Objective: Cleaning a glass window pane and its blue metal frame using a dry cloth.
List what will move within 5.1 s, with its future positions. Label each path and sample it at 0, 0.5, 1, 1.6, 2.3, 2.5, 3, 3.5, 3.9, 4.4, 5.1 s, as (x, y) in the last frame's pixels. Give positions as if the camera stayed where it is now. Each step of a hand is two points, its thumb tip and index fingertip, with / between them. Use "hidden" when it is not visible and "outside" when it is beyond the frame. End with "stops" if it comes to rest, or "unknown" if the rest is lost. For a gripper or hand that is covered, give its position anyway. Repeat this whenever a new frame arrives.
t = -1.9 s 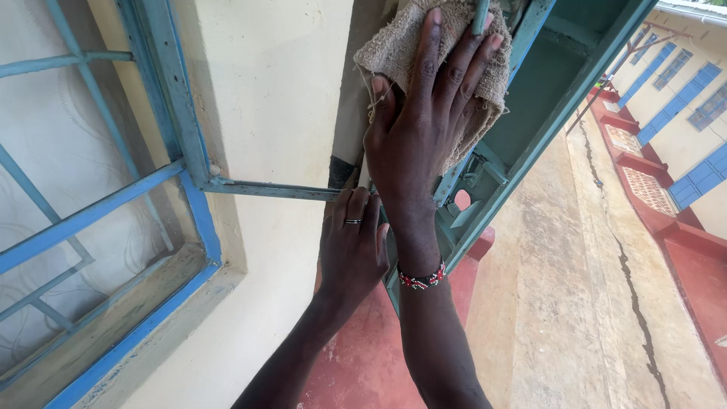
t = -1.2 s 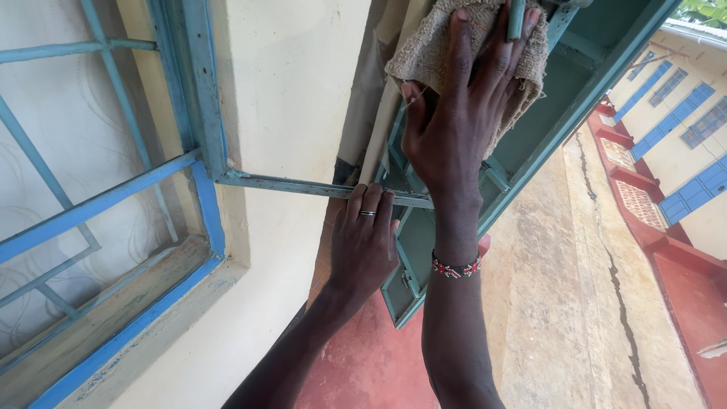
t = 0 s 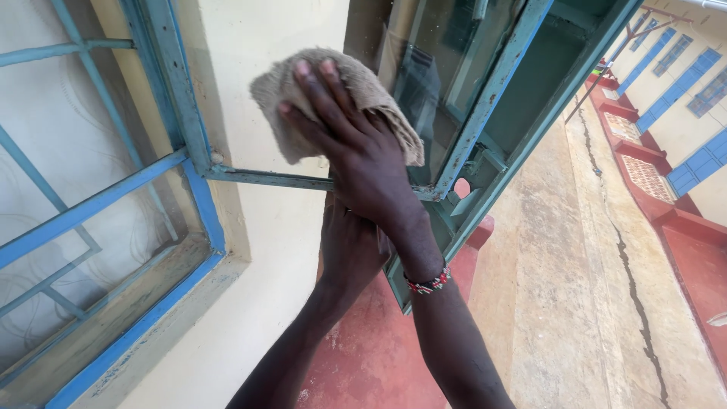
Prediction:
beige cloth: (335, 105) (361, 106) (381, 135) (391, 133) (313, 126) (274, 72) (314, 44) (267, 63) (288, 62) (339, 153) (420, 146)
blue-framed hinged glass window: (341, 74) (348, 78) (350, 73) (354, 86) (350, 81) (346, 92) (341, 90) (347, 85) (352, 94) (351, 109) (332, 131)
left hand: (385, 218)/(376, 189) (384, 213)/(371, 183) (382, 223)/(370, 187) (383, 226)/(373, 194) (376, 228)/(366, 192) (377, 228)/(364, 196) (379, 241)/(367, 203) (389, 237)/(387, 211) (394, 239)/(392, 216) (393, 235)/(395, 227) (403, 233)/(398, 233)
right hand: (336, 147)/(281, 104) (348, 156)/(309, 105) (363, 175)/(335, 131) (375, 165)/(346, 133) (342, 197)/(289, 177) (302, 97)/(245, 65) (284, 88)/(244, 35) (255, 132)/(201, 112) (252, 93)/(200, 56) (354, 188)/(302, 188) (415, 181)/(383, 173)

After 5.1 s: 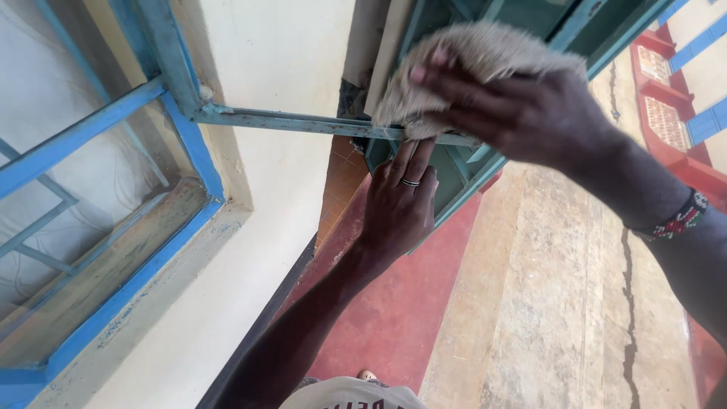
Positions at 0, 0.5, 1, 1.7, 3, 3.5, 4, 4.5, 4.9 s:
beige cloth: (477, 68) (500, 67) (436, 82) (385, 57) outside outside outside outside outside
blue-framed hinged glass window: (358, 40) (370, 44) (373, 19) outside outside outside outside outside outside
left hand: (432, 178)/(426, 179) (399, 178)/(392, 162) (383, 175)/(375, 156) (376, 181)/(367, 174) (380, 168)/(374, 160) (375, 170)/(369, 167) stops
right hand: (461, 116)/(422, 102) (468, 114)/(442, 92) (436, 114)/(395, 113) (402, 105)/(351, 94) (336, 81)/(274, 44) (322, 29)/(240, 6) (301, 50)/outside outside outside

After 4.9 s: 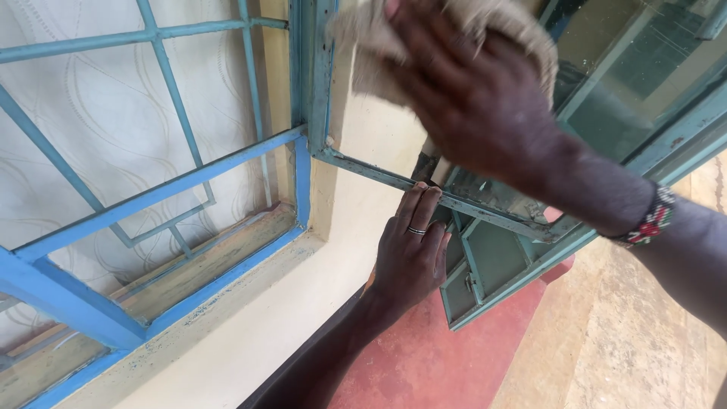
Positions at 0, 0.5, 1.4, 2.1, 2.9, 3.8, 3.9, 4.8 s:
beige cloth: (445, 48) (449, 72) (467, 126) (495, 155) (532, 56) (578, 100) (595, 75) (619, 45)
blue-framed hinged glass window: (488, 91) (497, 91) (511, 78) (504, 59) (492, 68) (495, 80) (491, 80) (478, 73)
left hand: (445, 234)/(439, 231) (446, 237)/(440, 231) (450, 236)/(443, 230) (460, 234)/(454, 217) (468, 220)/(455, 204) (467, 217)/(456, 203) (467, 216)/(456, 204) (469, 217)/(452, 209)
right hand: (420, 93)/(382, 51) (418, 122)/(380, 85) (454, 174)/(423, 146) (497, 197)/(458, 177) (485, 105)/(493, 54) (547, 138)/(573, 87) (561, 118)/(589, 62) (555, 66)/(609, 7)

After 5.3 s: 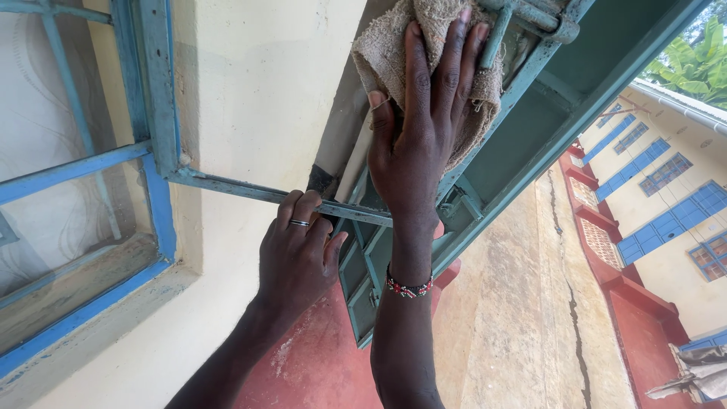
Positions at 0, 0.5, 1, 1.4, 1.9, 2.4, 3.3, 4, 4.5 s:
beige cloth: (429, 68) (315, 156) (292, 128) (326, 98) (387, 109) (413, 112) (416, 120) (353, 141) (408, 147)
blue-framed hinged glass window: (324, 85) (334, 107) (334, 107) (332, 122) (326, 126) (322, 123) (320, 130) (326, 110) (333, 114)
left hand: (342, 236)/(326, 232) (336, 237)/(319, 195) (324, 157)/(287, 109) (350, 96)/(332, 44) (418, 114)/(411, 58) (440, 137)/(455, 77) (445, 152)/(483, 90) (365, 184)/(365, 133) (404, 191)/(420, 138)
right hand: (383, 86)/(413, 34) (316, 201)/(295, 167) (491, 182)/(510, 169) (436, 177)/(443, 161) (435, 186)/(447, 166) (431, 191)/(445, 172) (432, 192)/(441, 172) (431, 189)/(445, 170) (420, 188)/(436, 174)

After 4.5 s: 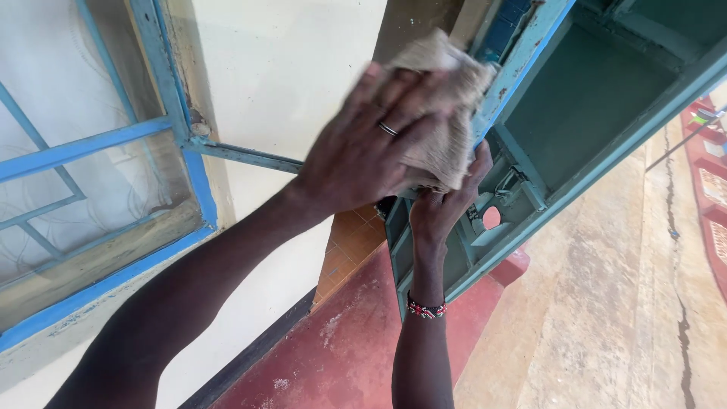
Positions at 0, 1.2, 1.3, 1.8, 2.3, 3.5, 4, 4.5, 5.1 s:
beige cloth: (432, 111) (257, 87) (249, 62) (392, 114) hidden (360, 53) outside outside outside
blue-framed hinged glass window: (335, 74) (337, 77) (327, 70) (316, 101) (332, 87) (328, 45) (343, 48) (350, 33) outside
left hand: (428, 165)/(445, 99) (328, 124)/(264, 64) (321, 99)/(247, 35) (432, 135)/(390, 59) unknown
right hand: (447, 161)/(472, 145) (459, 157)/(473, 132) (459, 164)/(474, 141) (464, 162)/(480, 140) (452, 159)/(464, 137) (436, 153)/(451, 127) (447, 151)/(460, 128) (449, 155)/(464, 133) (443, 99)/(429, 115)

